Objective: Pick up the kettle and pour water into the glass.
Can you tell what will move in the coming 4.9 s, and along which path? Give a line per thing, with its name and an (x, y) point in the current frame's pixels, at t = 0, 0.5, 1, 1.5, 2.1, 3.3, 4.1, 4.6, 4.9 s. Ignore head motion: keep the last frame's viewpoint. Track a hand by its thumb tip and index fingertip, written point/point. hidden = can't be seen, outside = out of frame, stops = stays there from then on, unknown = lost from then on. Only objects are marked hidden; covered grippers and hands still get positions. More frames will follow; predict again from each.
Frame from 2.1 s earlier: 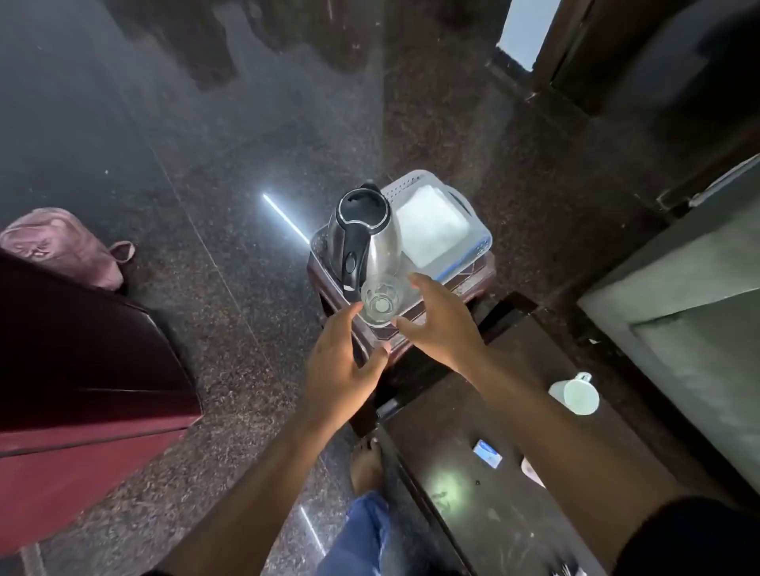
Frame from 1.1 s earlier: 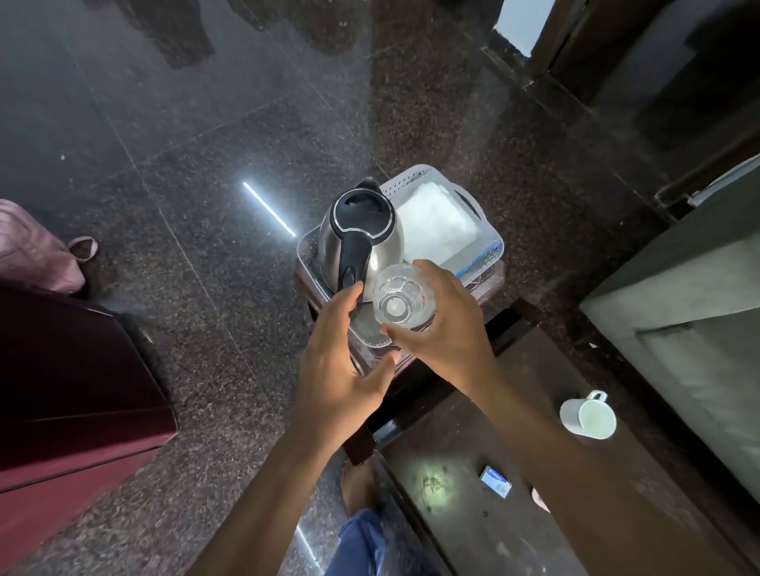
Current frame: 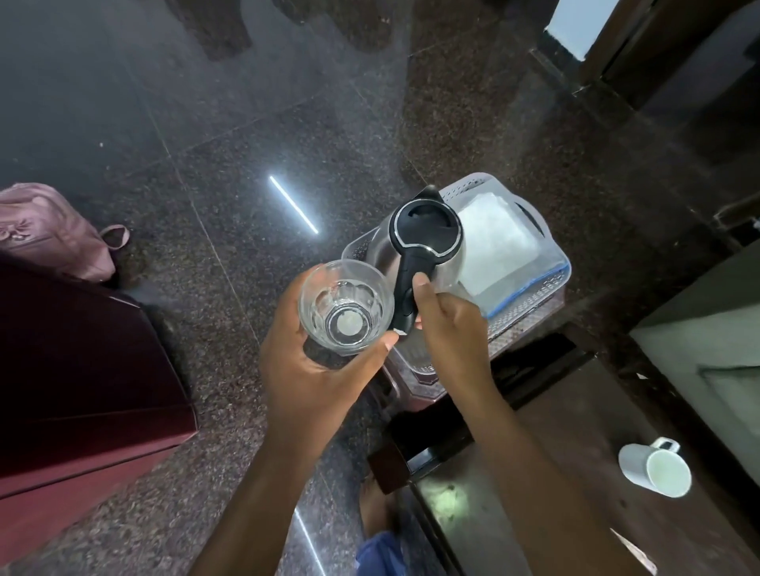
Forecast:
clear drinking glass: (346, 306) (339, 282) (347, 277) (514, 351) outside outside outside outside outside
steel kettle with black lid: (418, 246) (423, 243) (445, 225) (662, 304) outside outside outside outside outside
left hand: (388, 332)/(329, 270) (378, 305)/(322, 251) (389, 303)/(333, 242) (545, 393)/(482, 298) outside outside outside outside outside
right hand: (415, 276)/(414, 327) (409, 260)/(381, 303) (453, 248)/(426, 309) outside/(722, 467) outside outside outside outside outside

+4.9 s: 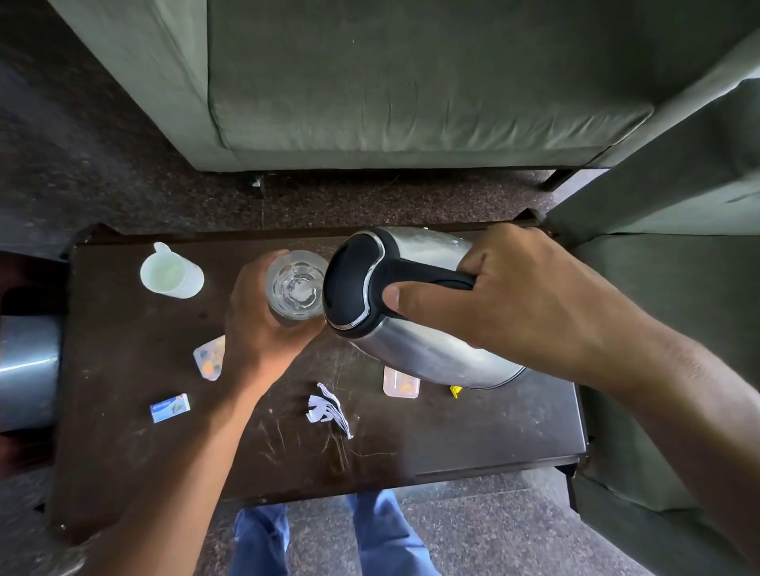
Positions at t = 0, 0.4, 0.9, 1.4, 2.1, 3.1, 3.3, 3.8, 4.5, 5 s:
clear drinking glass: (297, 286) (301, 289) (308, 292) (308, 291) (312, 294) (314, 286) (315, 286) (320, 285) (317, 264) (328, 269)
steel kettle with black lid: (411, 303) (412, 305) (412, 313) (405, 312) (403, 312) (397, 303) (398, 302) (402, 301) (403, 274) (424, 244)
left hand: (328, 312)/(290, 259) (334, 311)/(298, 261) (343, 312)/(306, 266) (339, 307)/(305, 264) (345, 309)/(309, 267) (347, 299)/(314, 261) (348, 300)/(317, 260) (351, 296)/(322, 262) (343, 277)/(325, 259) (353, 289)/(322, 251)
right hand: (390, 298)/(473, 322) (389, 303)/(478, 323) (390, 311)/(471, 331) (380, 308)/(470, 334) (374, 310)/(429, 335) (368, 295)/(411, 325) (373, 296)/(421, 324) (393, 302)/(444, 340) (432, 305)/(505, 335) (457, 281)/(500, 341)

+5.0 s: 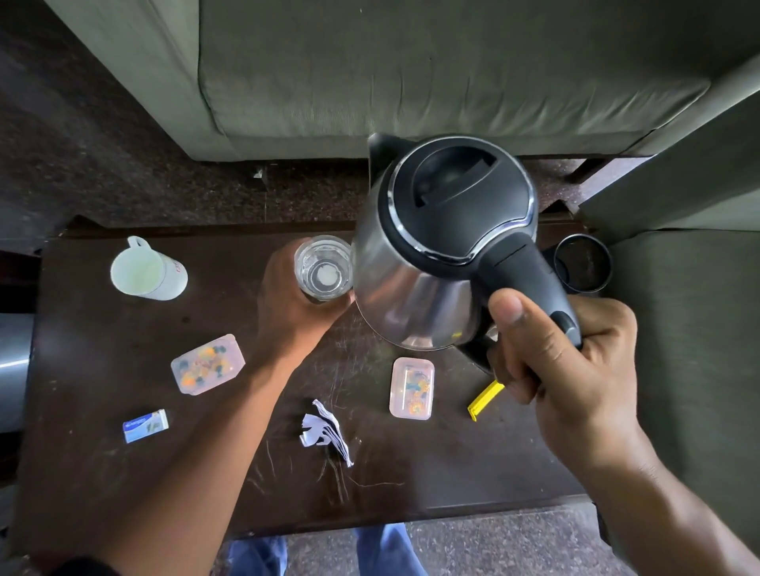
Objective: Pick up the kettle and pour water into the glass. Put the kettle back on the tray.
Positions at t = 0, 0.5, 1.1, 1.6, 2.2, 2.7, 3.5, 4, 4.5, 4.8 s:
steel kettle with black lid: (442, 238) (462, 231) (461, 228) (433, 223) (98, 181) outside outside outside outside outside
left hand: (354, 293)/(318, 247) (355, 297)/(317, 252) (356, 296)/(317, 256) (358, 309)/(291, 236) outside outside outside outside outside outside
right hand: (494, 294)/(546, 375) (497, 291)/(523, 388) (502, 288)/(523, 381) (463, 287)/(506, 383) outside/(186, 384) unknown

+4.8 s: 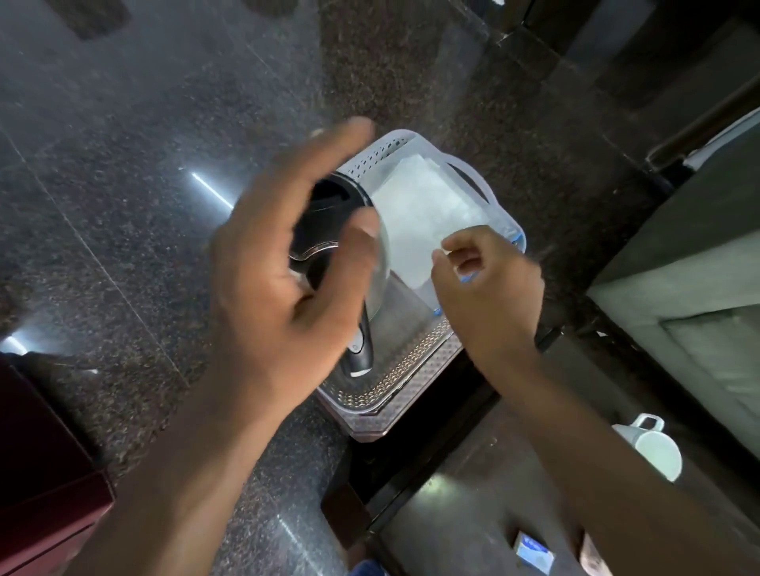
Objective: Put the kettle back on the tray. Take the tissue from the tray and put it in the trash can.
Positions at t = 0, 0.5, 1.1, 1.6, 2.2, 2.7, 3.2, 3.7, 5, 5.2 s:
clear zip bag with blue seal: (427, 220) (427, 220) (423, 217) (435, 221) (623, 252) outside outside outside outside outside
stack of white tissues: (422, 214) (422, 214) (422, 214) (424, 212) (573, 235) outside outside outside outside outside
left hand: (351, 208)/(345, 149) (489, 311)/(496, 261) (463, 317)/(468, 277) (458, 311)/(462, 272) (487, 292)/(528, 295) (710, 443)/(704, 399) outside outside outside outside
right hand: (441, 249)/(445, 248) (499, 247)/(494, 213) (489, 228)/(491, 218) (493, 214)/(488, 209) (689, 225)/(689, 213) outside outside outside outside outside

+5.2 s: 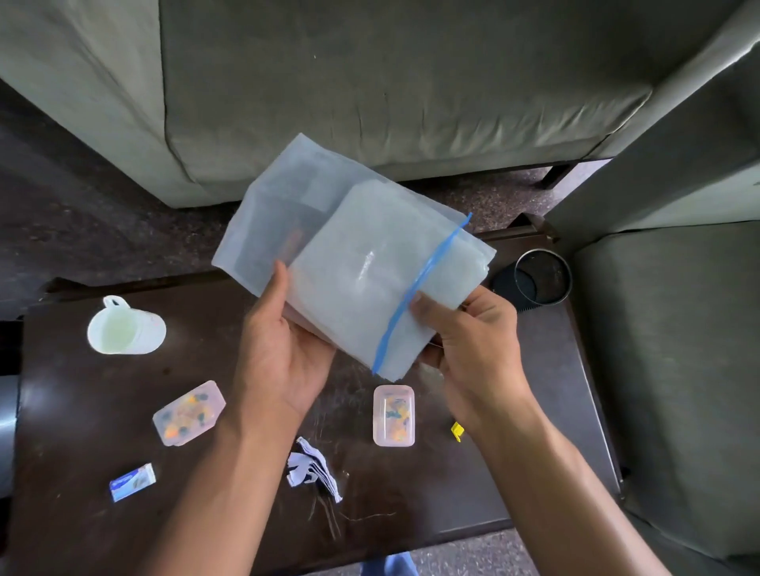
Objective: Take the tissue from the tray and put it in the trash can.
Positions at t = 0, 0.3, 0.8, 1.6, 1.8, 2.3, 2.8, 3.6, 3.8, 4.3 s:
clear zip bag with blue seal: (338, 247) (295, 220) (374, 235) (453, 258) (445, 263) (439, 271) (349, 273) outside outside outside
stack of white tissues: (389, 276) (455, 284) (599, 259) (562, 279) (541, 278) (556, 270) (555, 277) stops
left hand: (282, 264)/(316, 240) (253, 245)/(266, 219) (341, 248)/(348, 223) (414, 263)/(425, 240) (407, 267)/(417, 245) (399, 278)/(410, 252) (309, 289)/(326, 254) outside outside outside
right hand: (412, 302)/(409, 294) (483, 320)/(485, 297) (605, 307)/(621, 290) (613, 286)/(584, 269) (580, 278)/(555, 257) (581, 267)/(576, 233) (423, 299)/(401, 296) outside outside outside

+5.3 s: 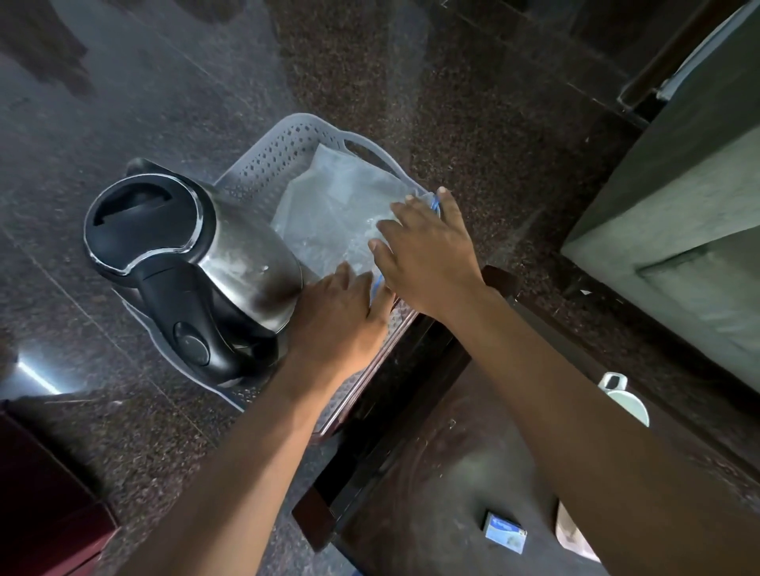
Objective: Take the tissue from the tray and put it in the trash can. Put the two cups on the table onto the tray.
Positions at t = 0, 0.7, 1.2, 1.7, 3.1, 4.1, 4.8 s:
clear zip bag with blue seal: (344, 214) (360, 229) stops
white cup, pale green inside: (627, 406) (627, 406) (627, 406) (627, 406) (627, 406) (610, 413) (600, 383)
white cup with patterned side: outside outside outside outside outside (549, 410) (487, 363)
left hand: (379, 285)/(365, 287) (488, 351)/(472, 280) outside outside outside (662, 483)/(618, 418) (571, 422)/(533, 358)
right hand: (376, 239)/(386, 227) (500, 322)/(509, 274) outside outside outside (602, 444)/(645, 399) (574, 407)/(620, 371)

